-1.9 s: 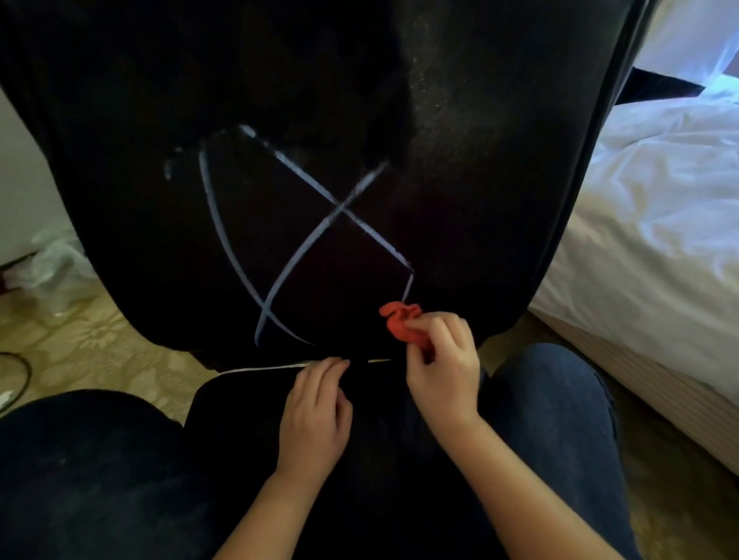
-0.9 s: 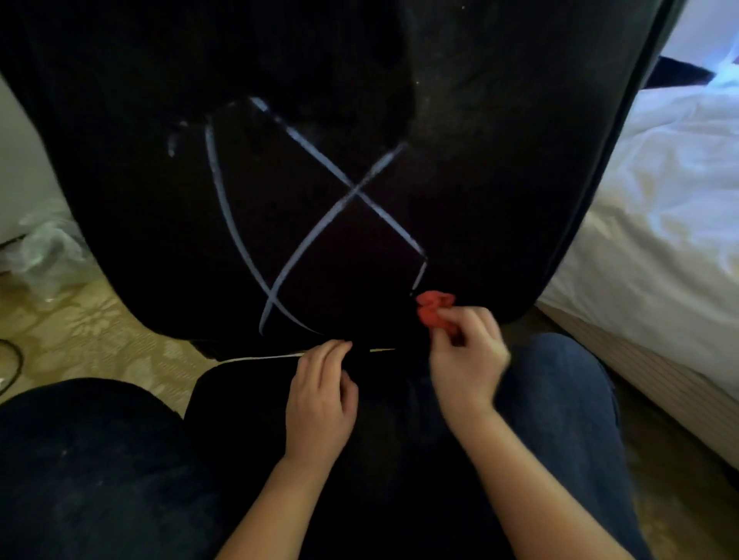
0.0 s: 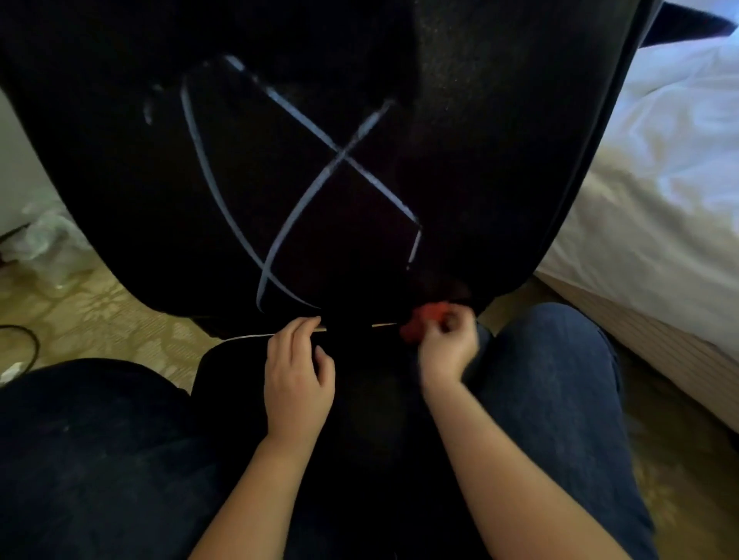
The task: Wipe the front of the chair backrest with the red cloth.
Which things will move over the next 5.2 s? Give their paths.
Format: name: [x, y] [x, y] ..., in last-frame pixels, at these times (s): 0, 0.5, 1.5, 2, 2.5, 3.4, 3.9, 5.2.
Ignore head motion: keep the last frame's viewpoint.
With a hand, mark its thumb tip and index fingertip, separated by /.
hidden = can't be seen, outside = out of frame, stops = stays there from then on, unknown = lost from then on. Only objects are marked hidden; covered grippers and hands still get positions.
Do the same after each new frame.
red cloth: [427, 320] [381, 324] [350, 310] [370, 312] [260, 330] [343, 310] [250, 323] [228, 325]
left hand: [316, 350]/[315, 320] [257, 348]/[240, 322] [192, 346]/[157, 303] [170, 353]/[155, 301] [171, 358]/[155, 309] [164, 334]/[156, 305] [162, 335]/[158, 305] [128, 355]/[159, 336]
right hand: [430, 323]/[436, 311] [383, 322]/[391, 314] [336, 322]/[342, 304] [364, 324]/[367, 312] [257, 333]/[254, 320] [339, 314]/[344, 304] [255, 321]/[258, 299] [235, 327]/[228, 328]

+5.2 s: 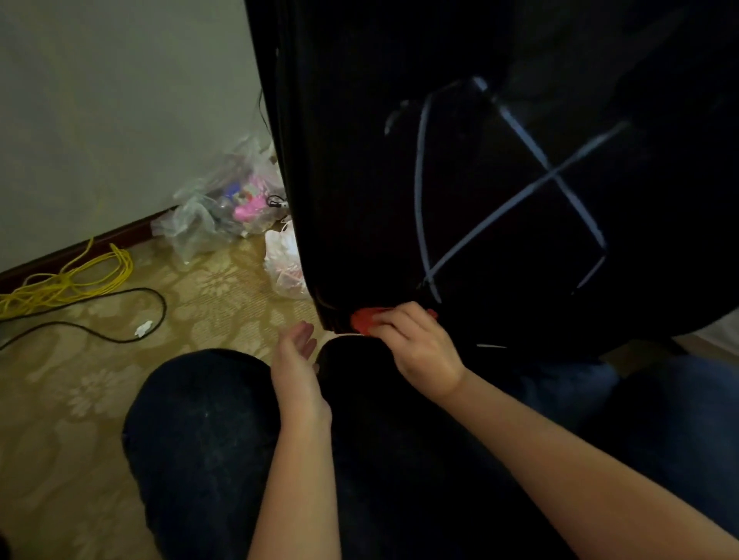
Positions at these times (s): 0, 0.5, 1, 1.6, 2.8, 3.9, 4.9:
red cloth: [374, 320] [368, 300] [409, 289] [519, 266] outside outside [671, 155]
left hand: [289, 331]/[309, 319] [316, 317]/[326, 307] [319, 316]/[316, 297] [405, 299]/[401, 278] [575, 209]/[583, 141] outside [508, 39]/outside
right hand: [382, 322]/[372, 322] [371, 302]/[359, 297] [427, 284]/[413, 284] [554, 273]/[535, 268] outside outside [729, 175]/[706, 155]

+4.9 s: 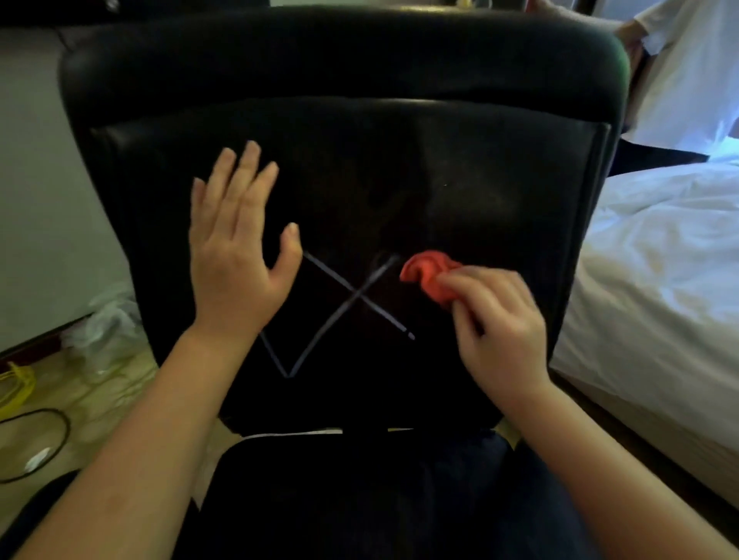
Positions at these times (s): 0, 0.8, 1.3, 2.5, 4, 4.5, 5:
red cloth: [433, 275] [472, 158] [423, 208] [363, 232] [397, 298] [402, 296] [424, 268]
left hand: [283, 212]/[261, 163] [256, 225]/[238, 174] [253, 226]/[237, 175] [321, 248]/[312, 198] stops
right hand: [471, 288]/[454, 274] [480, 170]/[476, 137] [455, 222]/[442, 198] [392, 236]/[375, 222] [427, 312]/[408, 290] [434, 299]/[417, 292] [456, 287]/[432, 270]

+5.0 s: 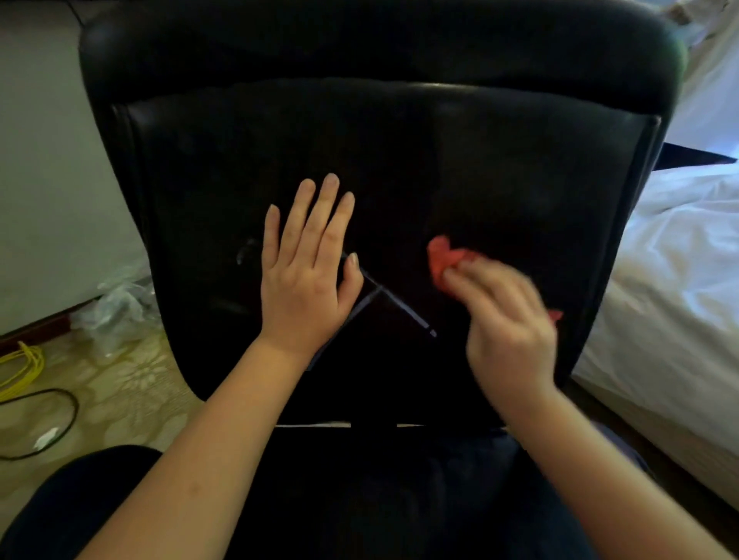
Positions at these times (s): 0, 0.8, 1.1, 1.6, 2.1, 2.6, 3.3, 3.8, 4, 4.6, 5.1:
red cloth: [453, 264] [421, 359] [514, 212] [427, 316] [395, 349] [381, 337] [372, 370] [440, 202] [441, 215] [373, 232] [363, 159]
left hand: [343, 243]/[335, 191] [342, 247]/[334, 193] [342, 250]/[336, 194] [334, 261]/[322, 206] [293, 301]/[260, 253] [291, 301]/[261, 254] [303, 305]/[273, 259] [289, 294]/[259, 249] [282, 294]/[252, 249] [258, 282]/[228, 236] [248, 287]/[227, 238]
right hand: [487, 286]/[461, 267] [443, 366]/[421, 358] [568, 236]/[538, 207] [460, 318]/[433, 307] [425, 348]/[398, 344] [398, 343]/[380, 338] [402, 379]/[367, 366] [480, 214]/[461, 181] [443, 228]/[452, 213] [385, 237]/[385, 231] [376, 156]/[377, 147]

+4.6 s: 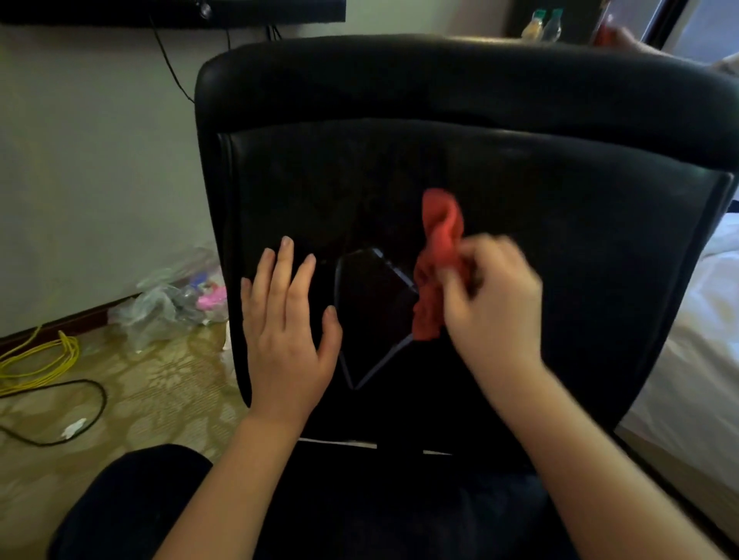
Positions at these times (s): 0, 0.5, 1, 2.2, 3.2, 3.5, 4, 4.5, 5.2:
red cloth: [439, 261] [437, 193] [425, 205] [346, 185] [295, 257] [287, 259] [230, 154] [255, 130] [341, 289]
left hand: [325, 299]/[302, 255] [312, 302]/[300, 256] [309, 305]/[299, 259] [261, 295]/[242, 253] [196, 313]/[189, 271] [188, 309]/[180, 267] [182, 306]/[175, 265] [183, 320]/[182, 280] [246, 400]/[239, 359]
right hand: [450, 266]/[451, 261] [451, 191]/[452, 183] [452, 218]/[442, 195] [388, 201]/[372, 176] [332, 243]/[313, 238] [331, 266]/[310, 256] [275, 180]/[253, 160] [295, 157]/[279, 137] [386, 294]/[363, 289]

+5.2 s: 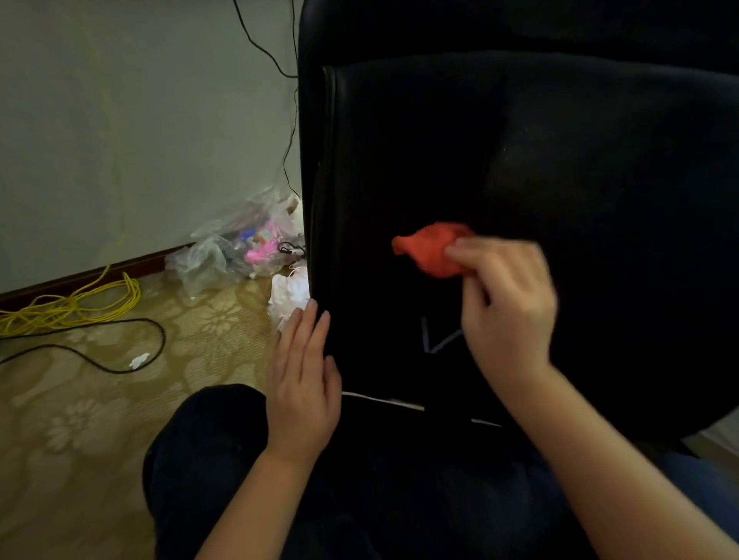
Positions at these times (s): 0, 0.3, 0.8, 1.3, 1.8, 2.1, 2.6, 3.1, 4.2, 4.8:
red cloth: [436, 248] [405, 370] [424, 409] [333, 318] [389, 387] [657, 345] [592, 150] [614, 34] outside outside
left hand: [325, 352]/[320, 311] [341, 355]/[337, 313] [325, 353]/[324, 312] [250, 355]/[241, 316] [340, 334]/[339, 293] [429, 285]/[434, 242] [494, 186]/[507, 125] [514, 104]/[515, 47] outside outside
right hand: [489, 257]/[461, 250] [435, 356]/[412, 356] [443, 410]/[425, 402] [367, 312]/[351, 310] [412, 394]/[395, 381] [697, 363]/[693, 344] [625, 171]/[620, 134] [658, 51]/[633, 15] outside outside

